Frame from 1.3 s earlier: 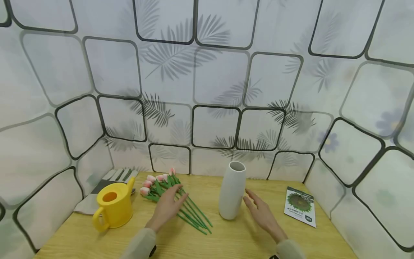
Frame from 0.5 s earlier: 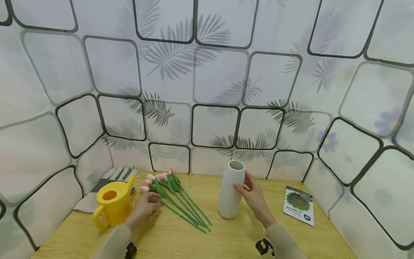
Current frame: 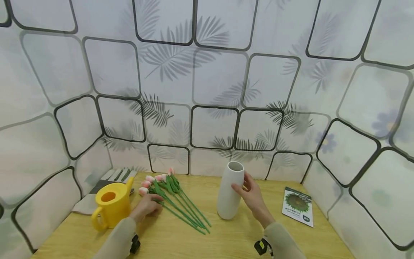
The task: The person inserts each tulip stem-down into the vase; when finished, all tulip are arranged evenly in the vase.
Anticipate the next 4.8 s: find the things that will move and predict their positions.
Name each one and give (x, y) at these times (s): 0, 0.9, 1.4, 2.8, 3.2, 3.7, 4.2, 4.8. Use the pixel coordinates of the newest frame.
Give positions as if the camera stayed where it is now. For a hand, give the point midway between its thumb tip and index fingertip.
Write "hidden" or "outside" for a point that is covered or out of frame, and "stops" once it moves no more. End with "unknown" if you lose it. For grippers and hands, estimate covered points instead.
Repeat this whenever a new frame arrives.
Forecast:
pale pink tulip: (158, 201) (157, 194) (158, 186) (163, 153) (165, 147) (169, 140) (175, 135) (191, 128)
left hand: (162, 205) (163, 194) (166, 185) (173, 156) (176, 149) (180, 141) (187, 136) (205, 136)

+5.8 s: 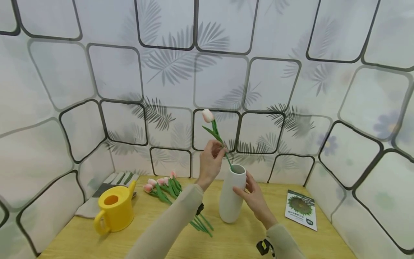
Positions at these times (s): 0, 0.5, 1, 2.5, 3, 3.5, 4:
pale pink tulip: (217, 137) (231, 146) (238, 152) (245, 164) stops
left hand: (225, 147) (233, 156) (237, 162) (213, 163) (193, 169) (182, 180) (171, 193)

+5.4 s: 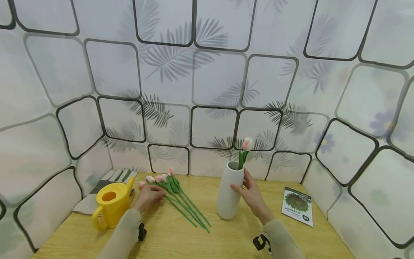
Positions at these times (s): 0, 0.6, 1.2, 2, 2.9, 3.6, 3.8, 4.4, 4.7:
deeper pink tulip: (156, 192) (159, 175) (158, 164) (166, 147) (174, 131) (191, 125) (197, 125) (215, 127) (225, 132)
left hand: (165, 192) (166, 177) (167, 166) (176, 151) (186, 134) (200, 131) (206, 133) (220, 137) (228, 141)

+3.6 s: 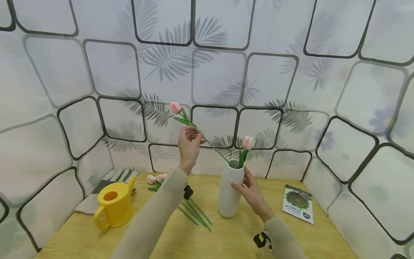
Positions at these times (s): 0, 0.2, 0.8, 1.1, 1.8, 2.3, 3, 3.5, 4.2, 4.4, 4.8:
deeper pink tulip: (190, 124) (196, 125) (214, 127) (225, 131) (235, 144) (237, 152) (235, 157) stops
left hand: (200, 131) (206, 132) (220, 137) (228, 141) (234, 153) (236, 159) (227, 160) (216, 165) (187, 174) (181, 177) (175, 180)

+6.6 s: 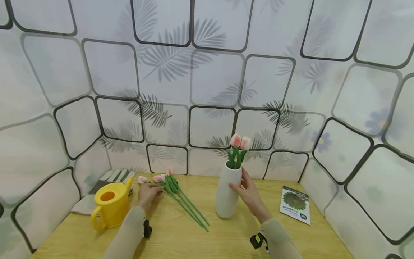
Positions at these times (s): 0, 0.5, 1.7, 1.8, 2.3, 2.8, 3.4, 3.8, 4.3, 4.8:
light pink tulip: (155, 186) (153, 174) (159, 150) (160, 149) (164, 137) (172, 130) (188, 125) (198, 122) (213, 128) (224, 139)
left hand: (162, 187) (160, 176) (171, 155) (171, 153) (176, 140) (184, 134) (200, 130) (209, 130) (220, 136) (227, 148)

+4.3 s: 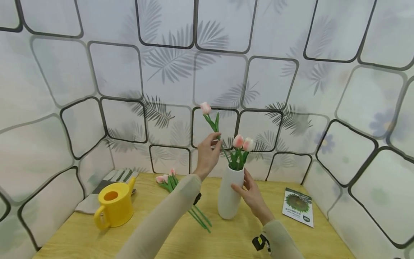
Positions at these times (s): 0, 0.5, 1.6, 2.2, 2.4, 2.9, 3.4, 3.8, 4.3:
light pink tulip: (215, 129) (226, 140) (232, 149) stops
left hand: (222, 137) (229, 149) (232, 157) (232, 158) (231, 156) (231, 158) (216, 162) (204, 171) (188, 179)

